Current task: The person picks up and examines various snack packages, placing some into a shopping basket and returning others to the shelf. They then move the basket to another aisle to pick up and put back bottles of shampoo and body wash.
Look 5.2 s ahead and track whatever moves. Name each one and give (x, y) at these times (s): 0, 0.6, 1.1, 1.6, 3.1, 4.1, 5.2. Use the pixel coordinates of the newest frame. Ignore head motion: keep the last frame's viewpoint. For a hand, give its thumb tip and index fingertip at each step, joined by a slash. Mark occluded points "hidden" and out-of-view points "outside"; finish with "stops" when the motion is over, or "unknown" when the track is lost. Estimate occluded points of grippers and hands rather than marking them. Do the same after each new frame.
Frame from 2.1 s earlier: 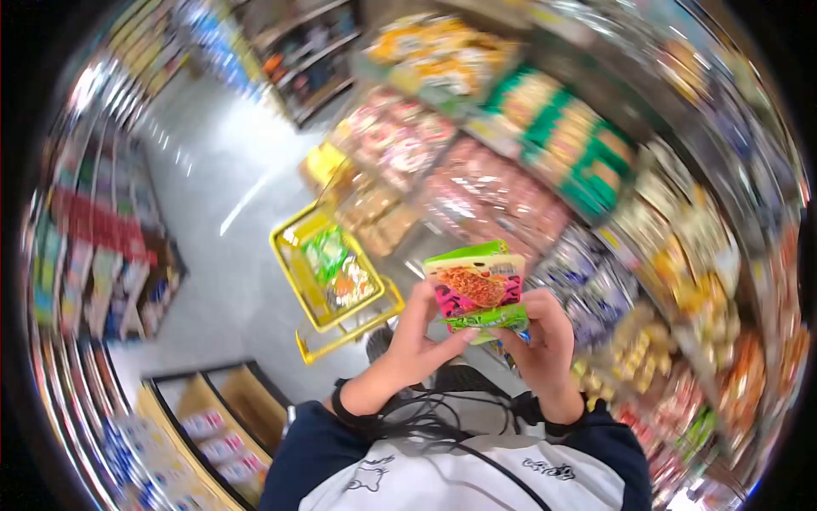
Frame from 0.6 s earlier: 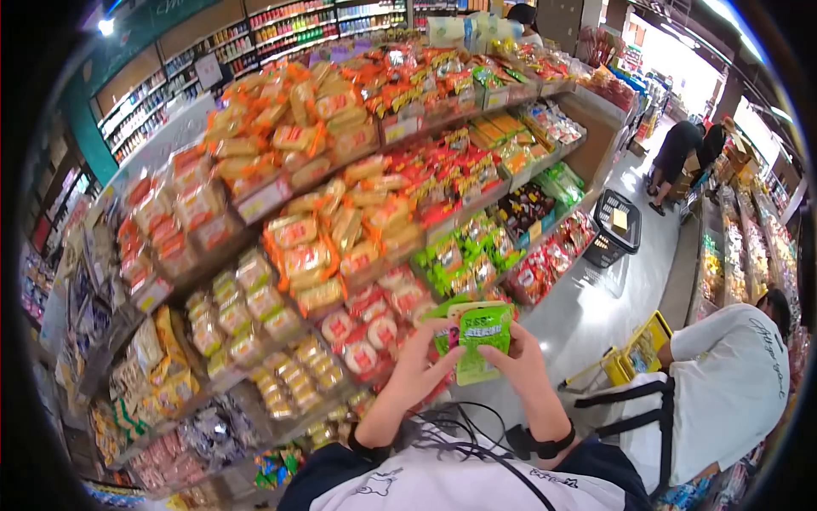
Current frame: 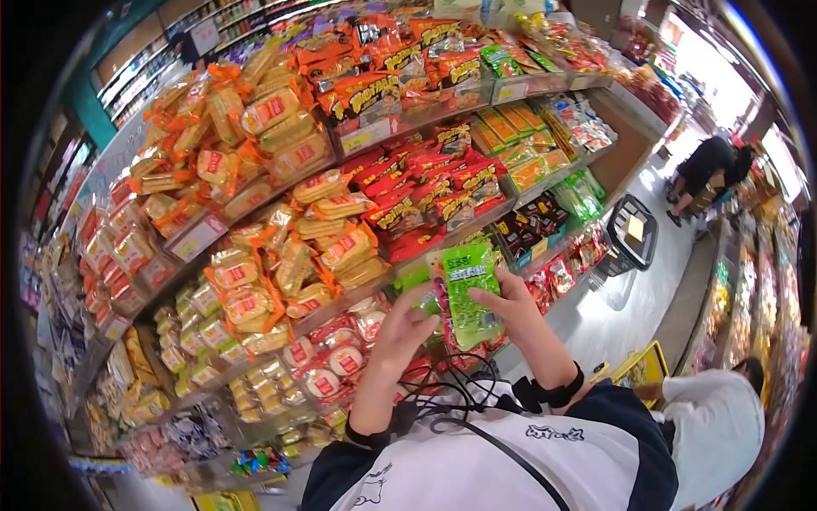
green and pink snack packets: (468, 295) (544, 205) (570, 106) (466, 31) hidden hidden hidden
left hand: (438, 323)/(431, 284) (543, 242)/(535, 228) (576, 140)/(567, 108) (516, 102)/(517, 71) (432, 365)/(419, 345) outside outside
right hand: (473, 298)/(468, 278) (548, 203)/(537, 196) (578, 111)/(568, 96) (467, 25)/(465, 31) (543, 241)/(537, 236) outside (229, 509)/(229, 506)

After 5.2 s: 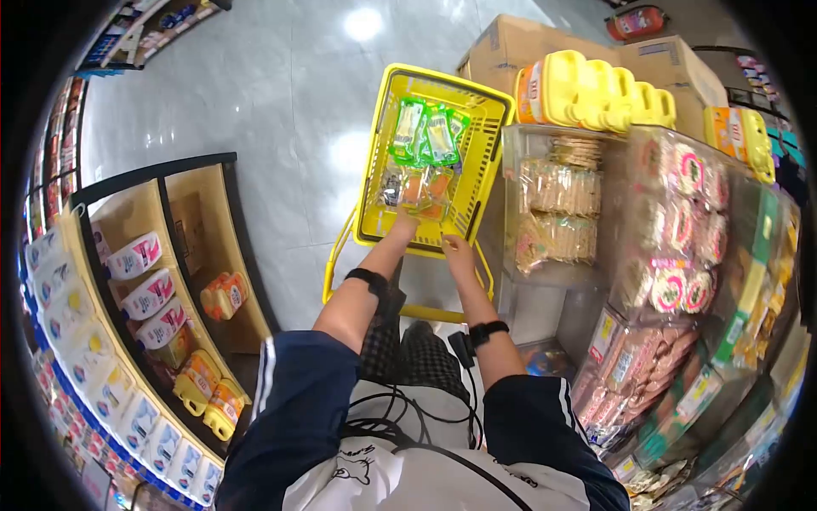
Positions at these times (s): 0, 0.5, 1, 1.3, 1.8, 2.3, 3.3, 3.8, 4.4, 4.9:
stack of orange snack packets with yellow-green edges: (415, 192) (413, 185) (408, 182) (414, 179) (421, 188) outside outside outside outside outside
orange snack packets with yellow edges: (438, 188) (440, 178) (432, 175) (457, 207) (538, 330) outside outside outside outside outside
left hand: (427, 218)/(414, 204) (421, 197)/(407, 182) (415, 195)/(400, 187) (414, 195)/(403, 185) (417, 207)/(405, 199) outside outside outside outside outside
right hand: (444, 244)/(448, 238) (426, 200)/(447, 193) (420, 189)/(427, 196) (417, 186)/(418, 189) (419, 197)/(417, 197) outside outside outside outside outside

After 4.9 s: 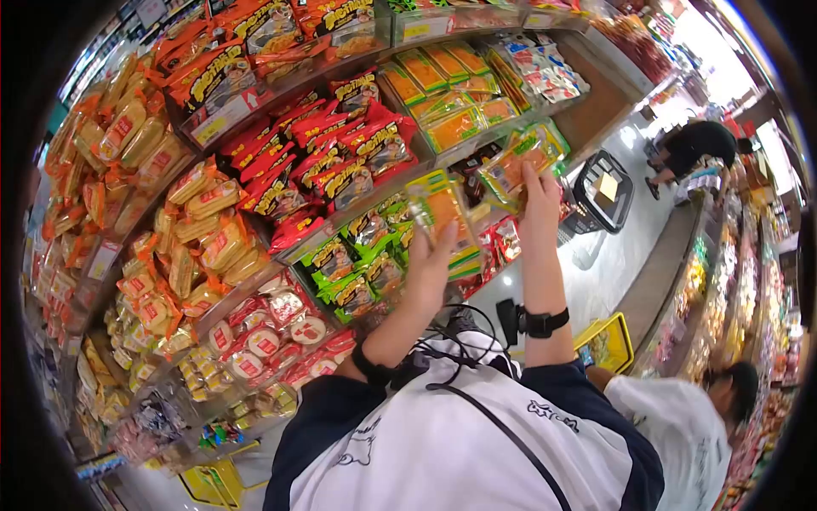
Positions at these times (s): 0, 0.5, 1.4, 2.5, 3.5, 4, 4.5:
stack of orange snack packets with yellow-green edges: (443, 220) (450, 161) (518, 125) (491, 149) (500, 102) (473, 119) (476, 122)
orange snack packets with yellow edges: (523, 164) (486, 95) stops
left hand: (453, 228)/(443, 214) (456, 172)/(420, 164) (522, 144)/(490, 130) (487, 150)/(465, 148) (476, 137)/(465, 116) (491, 160)/(477, 140) (474, 216)/(459, 201)
right hand: (529, 166)/(523, 160) (499, 89)/(501, 81) (523, 143)/(514, 133) (500, 134)/(491, 136) (493, 96)/(483, 90) (473, 123)/(469, 101) (509, 201)/(494, 185)

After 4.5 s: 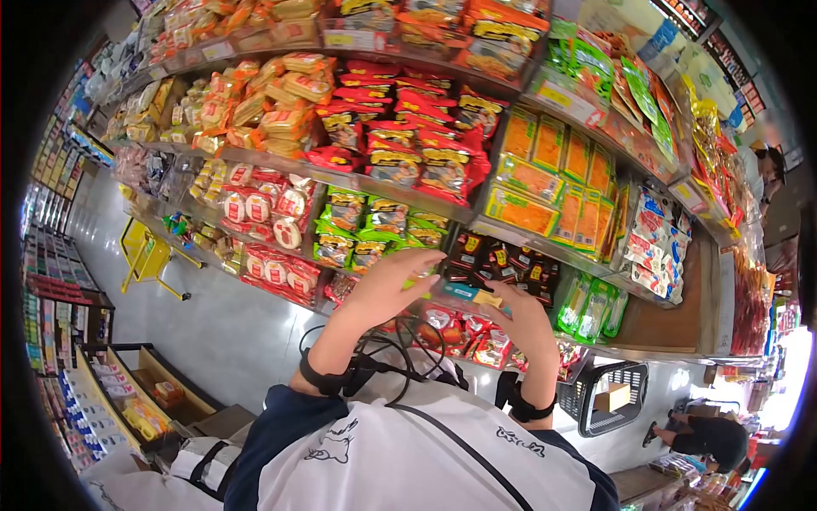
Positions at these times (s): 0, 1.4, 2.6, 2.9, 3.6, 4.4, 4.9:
stack of orange snack packets with yellow-green edges: hidden (81, 250) (152, 253) (158, 255) (153, 255) (86, 211) (111, 179)
orange snack packets with yellow edges: hidden hidden (162, 254) (160, 252) (154, 249) (80, 197) (100, 185)
left hand: (435, 279)/(441, 257) (85, 296)/(87, 292) (148, 251)/(150, 254) (156, 252)/(153, 261) (151, 253)/(153, 255) (72, 205)/(76, 197) (98, 171)/(104, 165)
right hand: (490, 305)/(495, 281) (121, 250)/(123, 243) (161, 253)/(165, 253) (167, 254)/(171, 255) (149, 253)/(153, 253) (82, 209)/(84, 204) (96, 191)/(104, 184)

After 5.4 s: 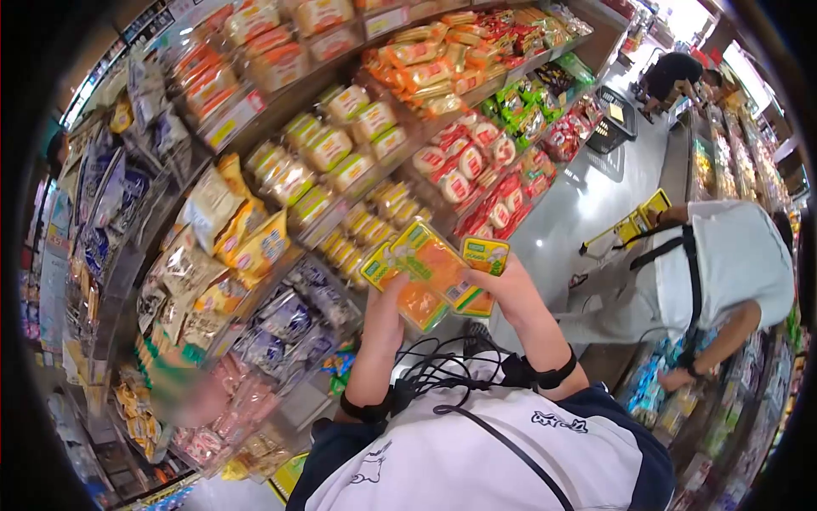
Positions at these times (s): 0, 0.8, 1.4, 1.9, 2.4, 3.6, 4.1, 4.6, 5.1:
stack of orange snack packets with yellow-green edges: (408, 289) (493, 167) (556, 100) (556, 84) (561, 70) (556, 64) (560, 55) (513, 23) hidden
orange snack packets with yellow edges: (465, 272) (567, 146) (597, 45) (551, 9) hidden hidden hidden hidden hidden
left hand: (401, 274)/(397, 257) (494, 142)/(492, 141) (557, 80)/(558, 85) (567, 71)/(554, 71) (574, 53)/(561, 50) (571, 56)/(560, 52) (572, 58)/(566, 56) (570, 60)/(566, 59) (550, 69)/(545, 68)
right hand: (463, 274)/(466, 250) (561, 134)/(556, 126) (600, 48)/(601, 37) (551, 13)/(546, 9) (570, 32)/(568, 33) (547, 23)/(538, 19) (572, 42)/(566, 34) (530, 17)/(532, 11) (578, 35)/(573, 34)

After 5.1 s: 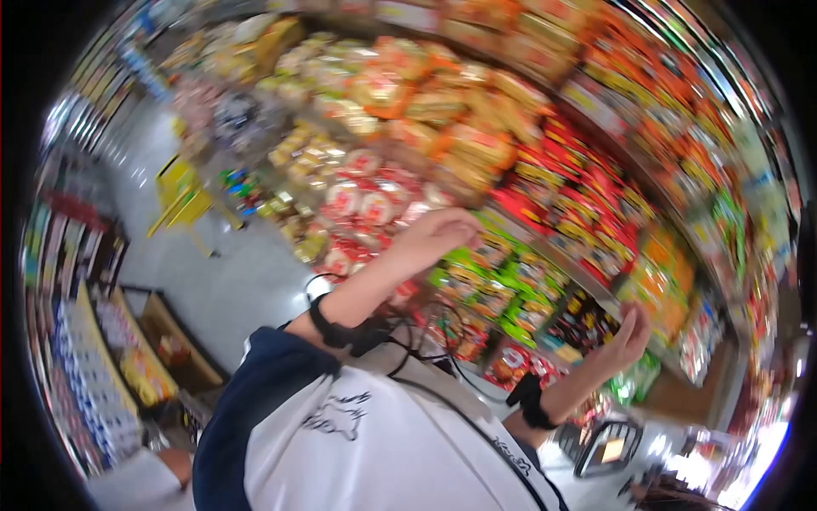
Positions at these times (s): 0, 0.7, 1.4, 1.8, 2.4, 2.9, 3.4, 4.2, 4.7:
green packets of pale snacks: hidden (189, 187) (189, 187) (189, 187) (189, 187) (189, 187) (189, 187) (193, 188) (162, 180)
left hand: (473, 232)/(481, 230) (178, 166)/(185, 166) (141, 214)/(151, 219) (103, 205)/(108, 208) (94, 188)/(102, 186) (107, 164)/(113, 162) (172, 193)/(175, 196) (184, 210)/(187, 216) (151, 185)/(157, 189)
right hand: (635, 313)/(635, 305) (286, 185)/(290, 179) (219, 185)/(221, 180) (136, 181)/(138, 176) (132, 138)/(132, 136) (144, 146)/(145, 145) (166, 179)/(168, 178) (181, 196)/(188, 194) (156, 178)/(159, 179)

